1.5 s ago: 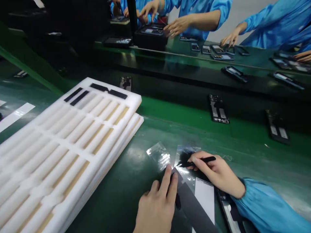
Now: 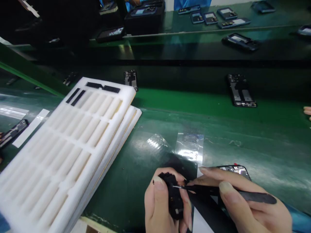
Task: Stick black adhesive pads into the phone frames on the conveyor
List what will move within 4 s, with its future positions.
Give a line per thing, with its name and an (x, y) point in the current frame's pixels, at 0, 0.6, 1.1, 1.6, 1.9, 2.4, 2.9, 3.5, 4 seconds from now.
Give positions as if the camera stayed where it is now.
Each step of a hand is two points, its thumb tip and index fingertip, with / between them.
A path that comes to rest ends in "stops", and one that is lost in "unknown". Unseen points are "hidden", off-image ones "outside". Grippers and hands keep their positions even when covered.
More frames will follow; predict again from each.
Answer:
black tweezers: (226, 193) (223, 187) (231, 188) (247, 165) (244, 170) (214, 132) (209, 135) (230, 152) (230, 157)
small black plastic part: (173, 194) (174, 187) (174, 181) hidden hidden hidden hidden (187, 162) (190, 161)
left hand: (159, 174)/(179, 183) (158, 171)/(181, 177) (166, 169)/(173, 165) (185, 181)/(200, 168) (190, 185)/(203, 172) (170, 165)/(186, 146) (171, 162)/(184, 144) (192, 161)/(195, 154) (195, 163)/(199, 155)
right hand: (220, 184)/(203, 174) (213, 182)/(201, 166) (235, 179)/(218, 160) (238, 161)/(229, 167) (237, 169)/(228, 169) (210, 128)/(205, 135) (205, 134)/(199, 138) (227, 149)/(216, 153) (223, 157)/(212, 156)

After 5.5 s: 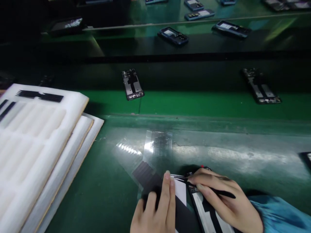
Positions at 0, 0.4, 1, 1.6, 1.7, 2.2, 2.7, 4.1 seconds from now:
black tweezers: (210, 189) (207, 188) (210, 168) (219, 178) (220, 178) (221, 181) (307, 202) hidden
small black plastic part: hidden hidden (174, 204) (143, 222) (144, 227) outside hidden hidden
phone frame with red tab: (210, 210) (210, 210) (210, 210) (210, 210) (210, 210) (210, 210) (210, 210) (224, 178)
clear film with black adhesive strips: (163, 194) (163, 194) (157, 201) (158, 217) stops
white backing strip with black dots: (179, 197) (179, 197) (176, 224) (176, 232) stops
right hand: (201, 186)/(189, 184) (196, 185)/(185, 187) (205, 164)/(188, 160) (214, 172)/(201, 165) (214, 173)/(200, 164) (216, 176)/(204, 175) outside/(267, 160) (231, 160)/(235, 159)

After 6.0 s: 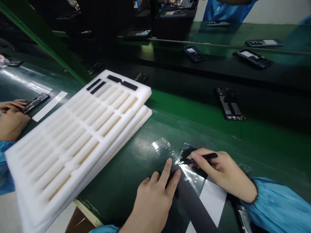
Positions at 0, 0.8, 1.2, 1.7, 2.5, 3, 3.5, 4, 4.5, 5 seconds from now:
black tweezers: (198, 159) (230, 190) (238, 199) (274, 168) (260, 166) (234, 137) (220, 134) (253, 156) (250, 169) (260, 177)
small black plastic part: (174, 184) (178, 204) (182, 207) (163, 186) (215, 176) (209, 171) (203, 165) (196, 158) (208, 169) (213, 172)
clear film with black dot pads: (190, 159) (190, 159) (190, 159) (190, 159) (190, 159) (195, 145) (195, 148) stops
left hand: (159, 189)/(177, 172) (186, 203)/(194, 188) (186, 205)/(195, 191) (165, 177)/(168, 164) (199, 167)/(215, 160) (177, 152)/(193, 138) (176, 150)/(191, 137) (201, 157)/(204, 160) (216, 172)/(224, 181) (219, 179)/(223, 165)
right hand: (192, 156)/(188, 164) (226, 181)/(202, 182) (233, 189)/(208, 187) (273, 163)/(242, 160) (262, 160)/(246, 170) (234, 131)/(220, 136) (219, 130)/(209, 134) (251, 148)/(233, 152) (252, 163)/(233, 168) (265, 173)/(246, 175)

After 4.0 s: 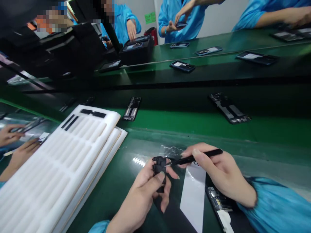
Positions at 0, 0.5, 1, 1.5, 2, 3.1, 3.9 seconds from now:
black tweezers: (195, 157) (191, 171) (192, 178) (196, 184) hidden (225, 168) (223, 176)
small black plastic part: (160, 171) (162, 181) (162, 183) (161, 188) (146, 172) (179, 170) (176, 169)
left hand: (163, 168)/(170, 170) (167, 182)/(176, 188) (163, 189)/(173, 173) (163, 192)/(172, 172) (151, 170)/(157, 159) (176, 180)/(192, 166) (176, 179)/(191, 165)
right hand: (192, 151)/(183, 157) (191, 165)/(181, 173) (195, 173)/(184, 179) (201, 182)/(184, 183) unknown

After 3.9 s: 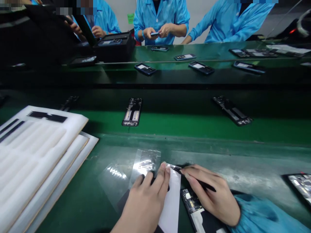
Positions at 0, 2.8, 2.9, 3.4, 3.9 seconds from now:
black tweezers: (195, 179) (213, 190) (215, 193) (225, 212) (276, 217)
left hand: (152, 188)/(168, 170) outside outside unknown
right hand: (190, 176)/(182, 176) (211, 184)/(200, 186) (211, 189)/(203, 194) (215, 206)/(206, 210) (261, 201)/(240, 184)

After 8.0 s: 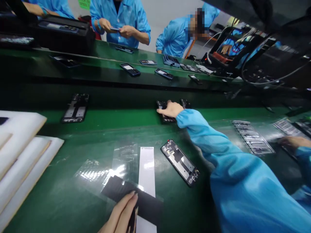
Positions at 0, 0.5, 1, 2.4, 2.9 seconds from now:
black tweezers: hidden hidden (134, 131) (138, 133) (142, 161)
small black plastic part: hidden hidden hidden (105, 168) (113, 184)
black and silver phone frame: (166, 111) (197, 166) (186, 145) stops
right hand: (161, 110)/(167, 106) (194, 158)/(192, 151) (132, 121)/(132, 131) (140, 126)/(135, 135) (141, 155)/(132, 170)

